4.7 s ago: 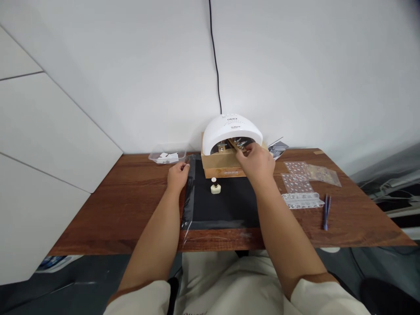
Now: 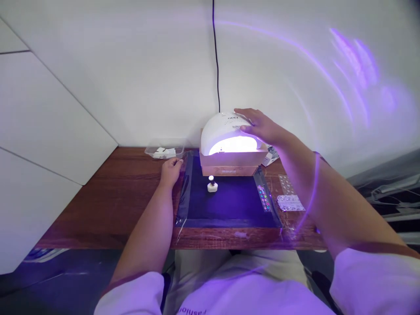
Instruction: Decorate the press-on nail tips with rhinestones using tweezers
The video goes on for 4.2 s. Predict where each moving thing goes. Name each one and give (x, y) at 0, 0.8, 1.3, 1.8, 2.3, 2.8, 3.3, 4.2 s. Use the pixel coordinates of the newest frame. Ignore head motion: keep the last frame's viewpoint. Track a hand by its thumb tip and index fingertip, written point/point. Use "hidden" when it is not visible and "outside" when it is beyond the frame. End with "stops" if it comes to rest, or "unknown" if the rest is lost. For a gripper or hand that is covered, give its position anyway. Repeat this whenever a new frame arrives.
right hand: (236, 128)/(232, 112) (233, 130)/(233, 113) (230, 133)/(234, 115) (234, 132)/(238, 108) (345, 175)/(345, 189) (336, 207)/(338, 199) (326, 215)/(322, 209) (327, 214)/(321, 208)

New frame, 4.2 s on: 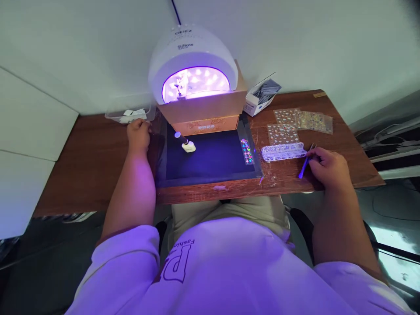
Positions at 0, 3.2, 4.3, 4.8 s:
purple tweezers: (306, 163) hidden (309, 157) (309, 154)
left hand: (150, 119)/(149, 123) (133, 126)/(137, 130) (146, 129)/(147, 127) (148, 131)/(149, 130)

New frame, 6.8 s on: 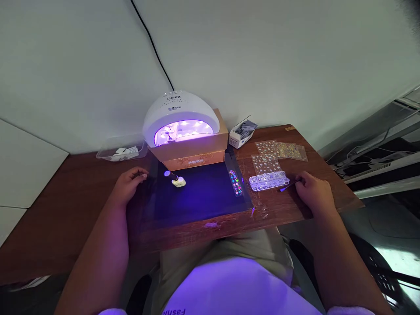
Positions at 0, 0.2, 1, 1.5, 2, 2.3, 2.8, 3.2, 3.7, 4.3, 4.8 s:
purple tweezers: (290, 184) (291, 184) (291, 184) (291, 187) (295, 195) (293, 196) (380, 199) (318, 207) (300, 202) (298, 200) (291, 198)
right hand: (299, 181)/(296, 181) (300, 181)/(296, 180) (299, 181)/(296, 178) (300, 183)/(295, 181) (301, 189)/(295, 187) (307, 192)/(294, 190) (352, 190)/(323, 185) (305, 203)/(306, 205) (288, 200)/(285, 200) (281, 196)/(281, 195) (275, 194)/(276, 196)

